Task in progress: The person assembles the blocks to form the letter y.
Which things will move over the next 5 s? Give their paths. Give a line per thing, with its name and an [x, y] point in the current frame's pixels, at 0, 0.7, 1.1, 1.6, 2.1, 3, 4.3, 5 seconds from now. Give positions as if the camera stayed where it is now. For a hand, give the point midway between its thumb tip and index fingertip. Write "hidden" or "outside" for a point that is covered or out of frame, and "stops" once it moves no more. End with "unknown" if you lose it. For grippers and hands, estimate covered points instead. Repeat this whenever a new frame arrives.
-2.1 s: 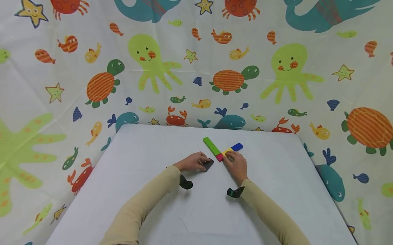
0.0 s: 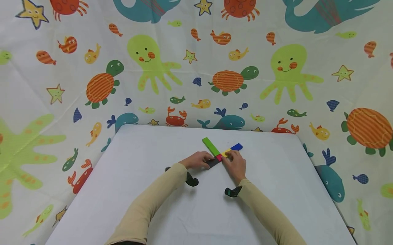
dark brown rectangular block: [168, 169] [168, 169] [168, 169] [168, 169] [168, 169] [186, 171] [199, 168] [204, 167]
left hand: [209, 164] [209, 164] [209, 164] [207, 163] [179, 166] [182, 172] [195, 170] [200, 171]

